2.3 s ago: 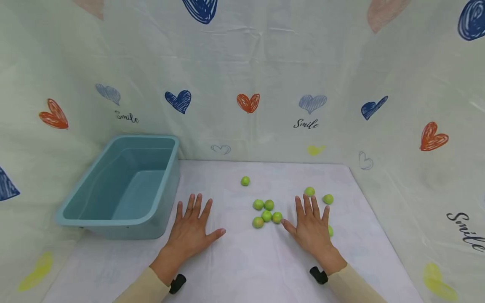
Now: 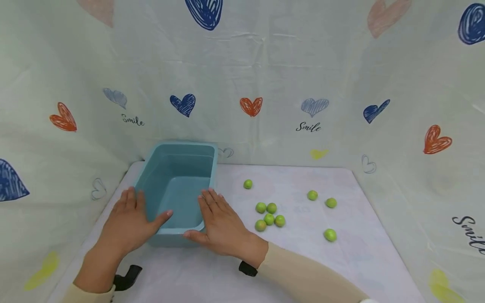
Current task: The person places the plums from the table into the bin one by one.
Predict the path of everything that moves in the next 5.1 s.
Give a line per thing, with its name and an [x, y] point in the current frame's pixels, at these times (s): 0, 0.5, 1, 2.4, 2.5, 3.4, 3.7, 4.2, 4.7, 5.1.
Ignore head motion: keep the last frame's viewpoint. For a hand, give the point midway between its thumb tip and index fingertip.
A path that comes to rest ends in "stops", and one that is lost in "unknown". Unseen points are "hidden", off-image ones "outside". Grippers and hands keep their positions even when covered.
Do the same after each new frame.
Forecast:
blue plastic bin: [177, 190] [204, 201] [213, 208] [204, 208] stops
green plum: [330, 235] [330, 235] [330, 235] [330, 235] [330, 235] [330, 235] [330, 235] [330, 235] [330, 234] [329, 222]
left hand: [149, 204] [182, 221] [185, 225] [170, 199] [169, 198] [172, 196] stops
right hand: [190, 217] [224, 226] [241, 227] [232, 227] [231, 227] [271, 201] [299, 208] [330, 229] [334, 236] [333, 223]

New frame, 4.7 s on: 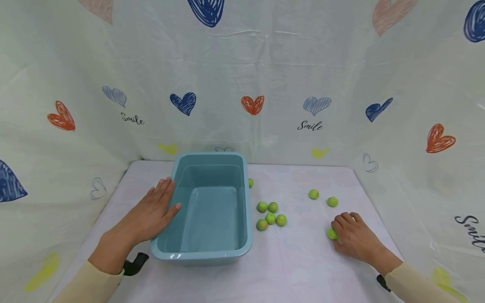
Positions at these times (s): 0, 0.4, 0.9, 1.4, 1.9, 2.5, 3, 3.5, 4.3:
green plum: [333, 234] [332, 222] [311, 208] [290, 196] [253, 178] [213, 192] [202, 202] stops
right hand: [335, 236] [335, 223] [315, 208] [294, 197] [256, 179] [214, 191] [202, 203] stops

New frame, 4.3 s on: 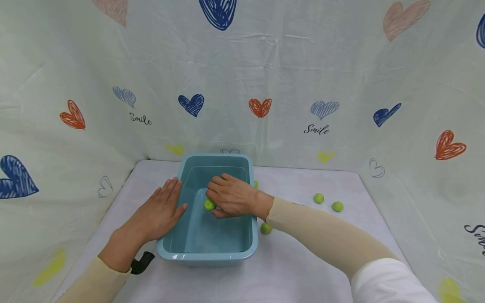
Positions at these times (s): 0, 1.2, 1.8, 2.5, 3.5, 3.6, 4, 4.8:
green plum: [210, 204] [206, 233] stops
green plum: [286, 223] [286, 223] [286, 223] [286, 223] [287, 223] [288, 219] [289, 213] [277, 194]
right hand: [209, 205] [208, 203] [247, 177] [288, 207] [288, 225] [289, 221] [291, 215] [279, 196]

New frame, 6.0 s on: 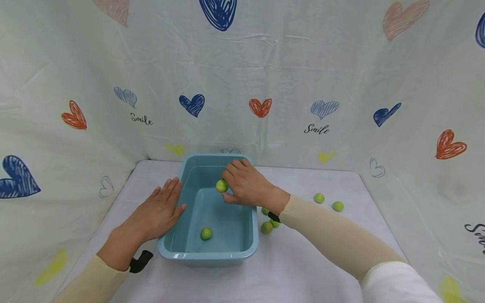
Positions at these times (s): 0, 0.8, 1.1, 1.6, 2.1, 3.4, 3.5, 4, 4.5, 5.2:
green plum: [221, 186] [214, 194] [220, 209] stops
green plum: [267, 227] [267, 227] [267, 227] [267, 227] [267, 227] [267, 227] [267, 227] [266, 227] [269, 214] [269, 212]
right hand: [222, 187] [216, 197] [216, 197] [216, 194] [224, 181] [266, 225] [266, 226] [265, 229] [271, 215] [271, 213]

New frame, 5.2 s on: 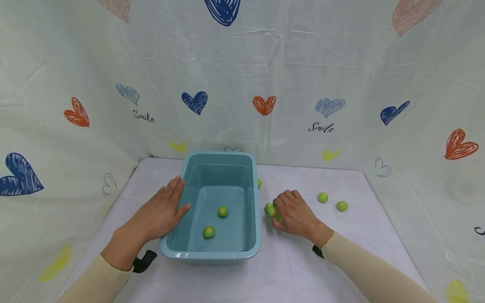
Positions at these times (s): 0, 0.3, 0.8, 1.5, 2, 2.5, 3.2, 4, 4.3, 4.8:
green plum: [272, 211] [272, 207] [272, 188] [241, 174] [219, 196] [213, 203] [223, 253] stops
right hand: [274, 212] [275, 207] [274, 188] [243, 177] [220, 198] [214, 206] [214, 201] [266, 185] [281, 199] [282, 210]

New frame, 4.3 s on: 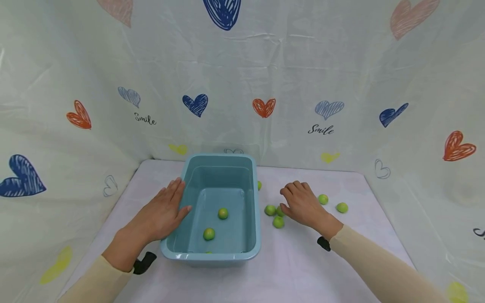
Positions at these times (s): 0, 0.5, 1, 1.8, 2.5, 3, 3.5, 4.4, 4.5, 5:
green plum: [280, 211] [280, 211] [283, 208] [283, 203] [285, 198] [277, 177] [238, 174] [213, 200] [214, 200] [212, 220]
right hand: [281, 201] [282, 212] [284, 210] [284, 205] [287, 199] [279, 179] [239, 176] [213, 202] stops

